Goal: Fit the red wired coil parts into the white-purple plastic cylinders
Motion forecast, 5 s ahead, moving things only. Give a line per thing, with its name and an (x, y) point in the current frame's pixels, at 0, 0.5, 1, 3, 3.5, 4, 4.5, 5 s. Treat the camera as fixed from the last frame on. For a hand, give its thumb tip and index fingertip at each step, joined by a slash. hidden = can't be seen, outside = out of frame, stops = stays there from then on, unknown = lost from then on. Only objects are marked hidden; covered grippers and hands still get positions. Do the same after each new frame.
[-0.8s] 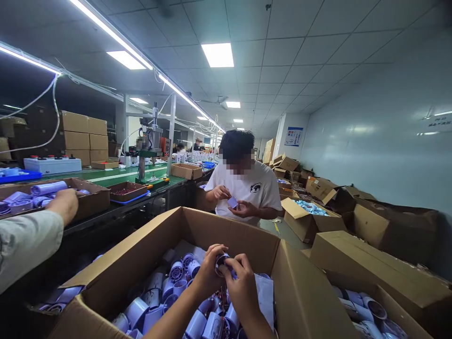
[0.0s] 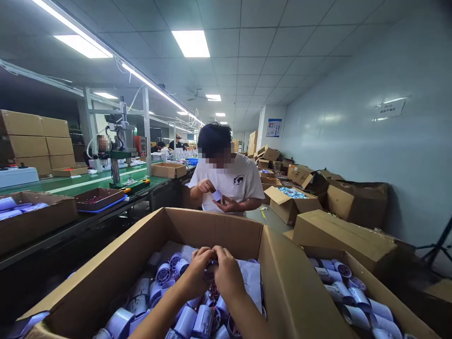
white-purple plastic cylinder: (210, 268) (210, 267) (209, 268) (304, 242) hidden hidden hidden hidden
white-purple plastic cylinder: hidden hidden hidden hidden hidden (182, 267) (186, 259) (196, 273)
right hand: (220, 264)/(209, 255) (219, 267)/(209, 254) (220, 263)/(208, 259) (266, 229)/(258, 229) unknown

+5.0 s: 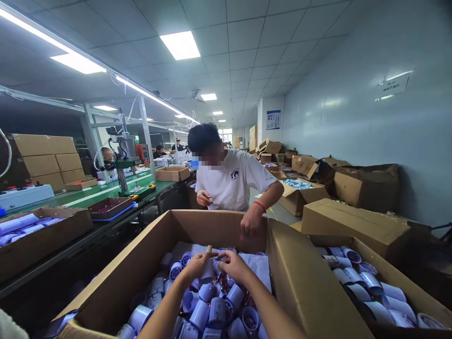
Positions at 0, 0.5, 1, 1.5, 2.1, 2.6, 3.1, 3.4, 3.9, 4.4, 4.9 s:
white-purple plastic cylinder: (206, 269) (207, 267) (207, 268) (203, 252) (204, 247) (207, 247) (204, 248) (204, 248) (209, 250) (213, 249) (213, 249)
red wired coil part: (220, 261) (226, 253) (225, 255) (225, 249) (213, 262) (216, 259) (211, 260) (210, 263) (215, 256) hidden hidden
left hand: (214, 246)/(219, 258) (209, 241)/(219, 248) (209, 242)/(220, 252) (201, 240)/(205, 242) (199, 237)/(205, 242) (209, 254)/(207, 238) (200, 237)/(200, 237) (200, 239)/(204, 236) (209, 248)/(210, 238) (210, 241)/(217, 240) (209, 238)/(216, 238)
right hand: (215, 265)/(217, 260) (226, 252)/(225, 249) (225, 253)/(224, 248) (228, 248)/(227, 245) (211, 266)/(211, 262) (214, 260)/(214, 257) (212, 263)/(212, 260) (210, 269)/(209, 265) (211, 261)/(211, 253) (214, 256)/(211, 253) (216, 252)/(212, 247)

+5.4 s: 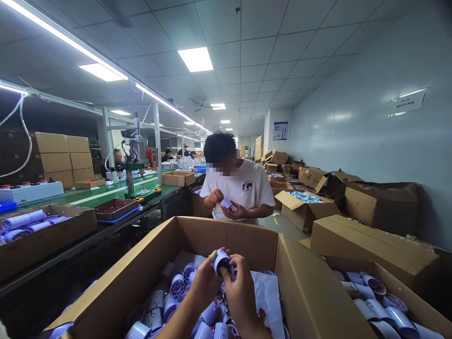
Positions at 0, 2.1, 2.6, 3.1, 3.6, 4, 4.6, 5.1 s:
white-purple plastic cylinder: hidden hidden hidden (211, 286) (209, 289) (212, 300) (212, 306) (212, 315)
red wired coil part: hidden hidden hidden hidden (233, 266) (226, 272) (227, 279) (233, 281)

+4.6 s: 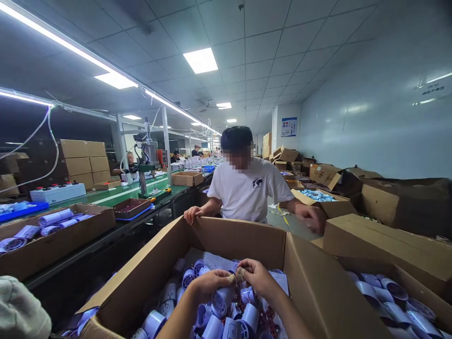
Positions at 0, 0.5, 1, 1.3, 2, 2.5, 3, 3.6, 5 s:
white-purple plastic cylinder: (221, 300) (221, 308) (219, 293) (220, 294) (214, 274) (221, 263) (225, 262) (227, 268) (235, 273)
red wired coil part: (235, 275) (240, 277) (243, 263) (241, 266) (245, 260) (242, 261) (239, 266) (233, 274) hidden
left hand: (236, 279)/(234, 289) (241, 294)/(245, 293) (237, 276)/(230, 286) (236, 277)/(231, 288) (219, 256)/(218, 264) (226, 265)/(222, 253) (228, 272)/(228, 252) (227, 282)/(233, 257) (231, 288)/(241, 270)
right hand: (233, 269)/(237, 270) (240, 266)/(245, 269) (245, 260)/(246, 262) (244, 261)/(244, 263) (248, 255)/(247, 253) (247, 258)/(244, 256) (243, 264)/(240, 262) (230, 273)/(231, 273) (236, 274)/(235, 262)

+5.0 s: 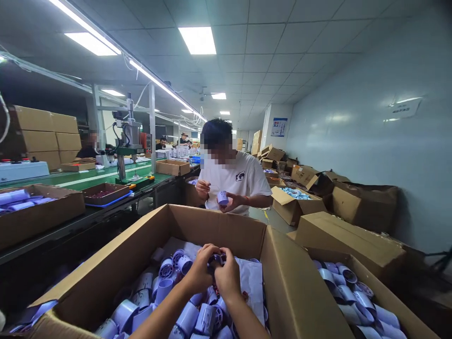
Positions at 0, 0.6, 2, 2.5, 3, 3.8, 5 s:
white-purple plastic cylinder: hidden hidden hidden (200, 265) (198, 260) (199, 278) (198, 254)
red wired coil part: hidden hidden hidden hidden (215, 259) (231, 248) (223, 246)

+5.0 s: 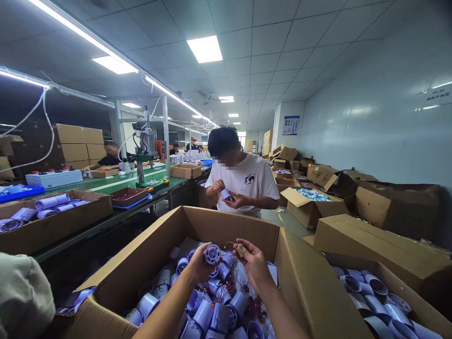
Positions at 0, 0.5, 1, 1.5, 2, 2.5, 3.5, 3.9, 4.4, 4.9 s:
white-purple plastic cylinder: (211, 254) (234, 272) (229, 252) (223, 252) (222, 251) (222, 251) (222, 250) (221, 248) (221, 250) (223, 252)
red wired coil part: (235, 247) (236, 246) (234, 240) (231, 255) (228, 259) (227, 259) (226, 261) (226, 260) (229, 257) (240, 252)
left hand: (214, 242)/(216, 246) (233, 250)/(242, 258) (238, 263)/(236, 253) (229, 260)/(228, 245) (229, 259)/(226, 242) (229, 260)/(227, 243) (228, 260)/(226, 242) (227, 257)/(224, 240) (225, 257)/(225, 241) (223, 260)/(227, 243)
right hand: (238, 246)/(236, 242) (236, 245)/(235, 243) (234, 246)/(233, 241) (233, 255)/(231, 251) (229, 260)/(229, 256) (228, 261)/(228, 258) (227, 262)/(227, 259) (228, 260)/(228, 257) (228, 258)/(228, 256) (234, 250)/(236, 247)

